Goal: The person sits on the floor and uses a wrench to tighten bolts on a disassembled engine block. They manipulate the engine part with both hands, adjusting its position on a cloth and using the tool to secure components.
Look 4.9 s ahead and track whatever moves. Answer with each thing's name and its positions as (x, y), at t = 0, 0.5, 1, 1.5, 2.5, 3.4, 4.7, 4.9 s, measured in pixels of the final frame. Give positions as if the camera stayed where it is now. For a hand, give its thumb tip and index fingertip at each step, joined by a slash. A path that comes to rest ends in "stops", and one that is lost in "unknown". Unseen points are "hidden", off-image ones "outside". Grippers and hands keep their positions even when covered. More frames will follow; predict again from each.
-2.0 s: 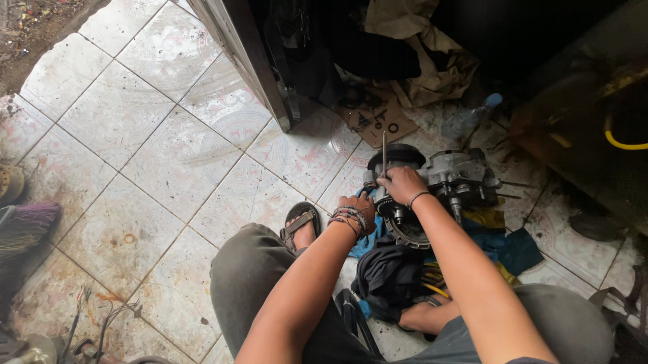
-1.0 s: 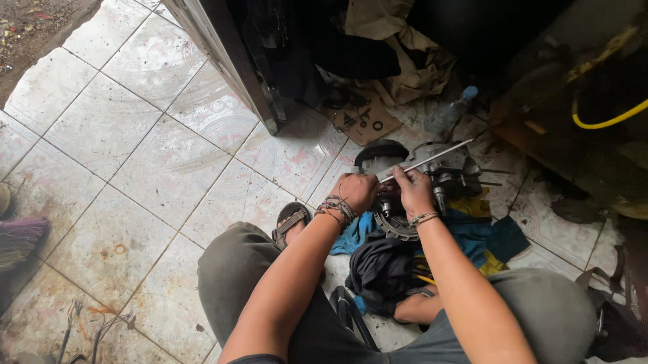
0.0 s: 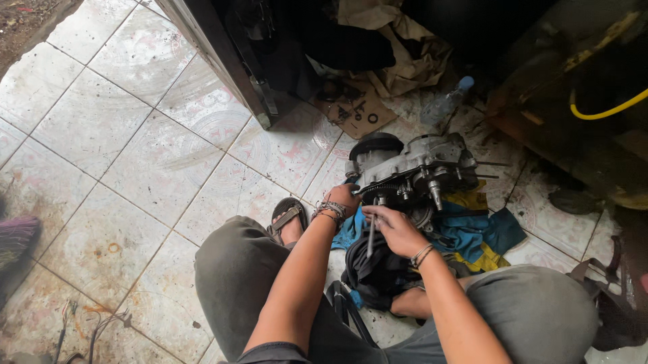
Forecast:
metal T-handle wrench: (373, 224) (376, 205) (373, 212) (374, 211) (377, 195) (379, 209) (378, 200) (376, 200)
right hand: (376, 219)/(361, 209) (380, 215)/(376, 198) (373, 212)/(374, 196) (373, 198)/(375, 192) (380, 198)/(377, 196) (378, 196)/(376, 195) (377, 200)/(374, 188) (378, 203)/(374, 190)

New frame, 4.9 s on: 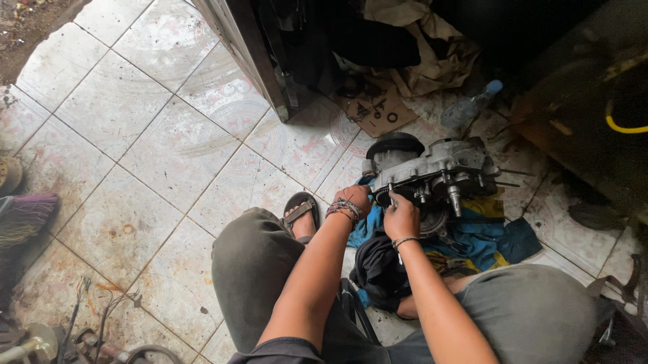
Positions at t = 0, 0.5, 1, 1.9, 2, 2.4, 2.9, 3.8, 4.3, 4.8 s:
metal T-handle wrench: (392, 201) (393, 201) (387, 207) (390, 206) (390, 207) (393, 203) (386, 194) (398, 145) (417, 151) (414, 146)
right hand: (393, 204)/(390, 191) (394, 202)/(390, 188) (387, 200)/(390, 190) (388, 196)/(388, 188) (389, 195)/(389, 189) (395, 202)/(390, 193) (391, 203)/(384, 192) (380, 166)/(386, 171) (389, 167)/(393, 173) (387, 166)/(392, 171)

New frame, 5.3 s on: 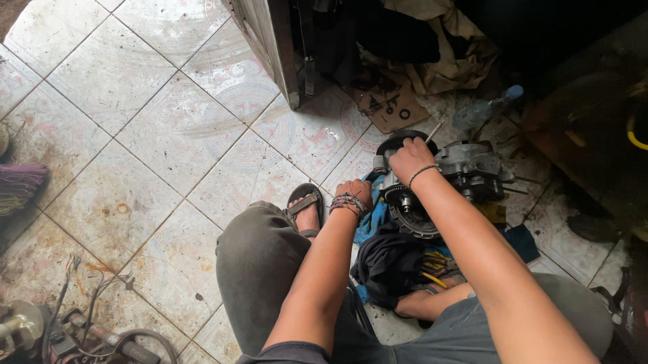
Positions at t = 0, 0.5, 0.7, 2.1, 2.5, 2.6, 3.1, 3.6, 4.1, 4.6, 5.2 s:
metal T-handle wrench: (424, 143) (432, 157) (424, 161) (423, 166) (425, 166) (422, 170) (424, 170) (424, 171) (404, 193) (386, 215) (334, 228)
right hand: (401, 163)/(404, 169) (399, 172)/(401, 177) (394, 178)/(397, 184) (394, 176)/(395, 180) (394, 176)/(397, 183) (393, 176)/(396, 185) (394, 177)/(398, 186) (395, 178)/(396, 186) (395, 178)/(399, 187) (386, 210)/(381, 196) (395, 210)/(396, 196)

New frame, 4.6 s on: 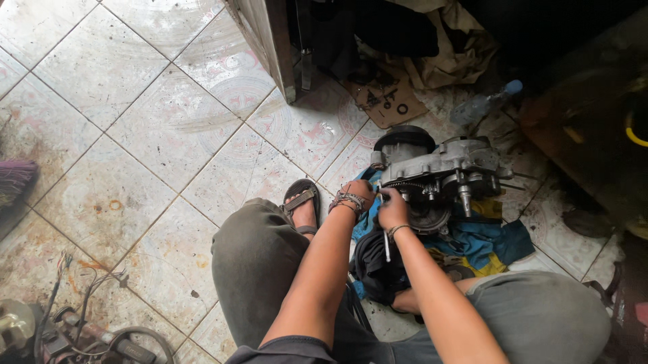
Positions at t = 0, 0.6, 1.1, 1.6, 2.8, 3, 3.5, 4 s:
metal T-handle wrench: (384, 209) (332, 223) (334, 221) (332, 226) (334, 210) stops
left hand: (374, 193)/(371, 194) (372, 191)/(373, 186) (374, 193)/(374, 186) (375, 189)/(375, 182) (372, 186)/(371, 182) stops
right hand: (384, 204)/(379, 191) (393, 205)/(394, 190) (424, 201)/(426, 184) (441, 188)/(461, 164) (434, 191)/(460, 162) stops

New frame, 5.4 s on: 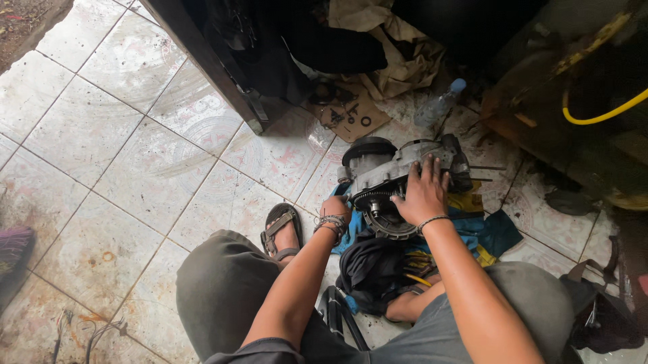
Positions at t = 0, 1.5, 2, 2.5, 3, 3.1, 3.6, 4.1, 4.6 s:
left hand: (345, 203)/(347, 199) (344, 199)/(345, 196) (341, 200)/(343, 197) (343, 199)/(344, 195) (346, 201)/(348, 197) (349, 198)/(354, 193) (349, 200)/(351, 190) (344, 188)/(342, 184) (347, 181)/(347, 173)

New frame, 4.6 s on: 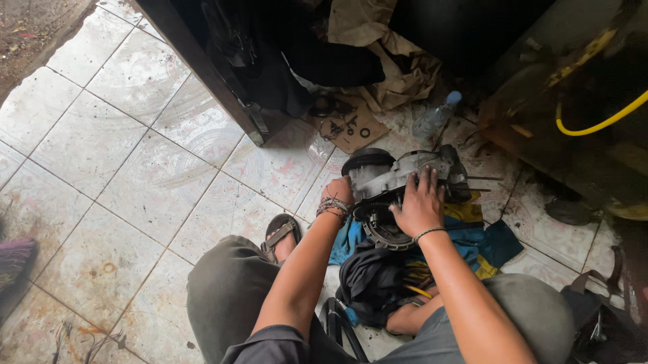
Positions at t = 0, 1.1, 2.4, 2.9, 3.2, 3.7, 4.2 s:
metal T-handle wrench: hidden hidden (389, 179) (445, 161) (442, 161) (429, 175) (423, 175)
grey metal engine block: (403, 186) (405, 185) (414, 205) (414, 205) (405, 193) (405, 186) (401, 186)
left hand: (347, 192)/(347, 184) (352, 193)/(349, 189) (388, 154)/(386, 144) (417, 140)/(412, 147) (405, 206)/(399, 189) (398, 224)/(397, 185) (400, 225)/(398, 188)
right hand: (391, 207)/(414, 176) (391, 206)/(415, 176) (418, 197)/(417, 166) (454, 164)/(442, 155) (437, 167)/(433, 160) (426, 173)/(424, 173) (418, 171)/(417, 176)

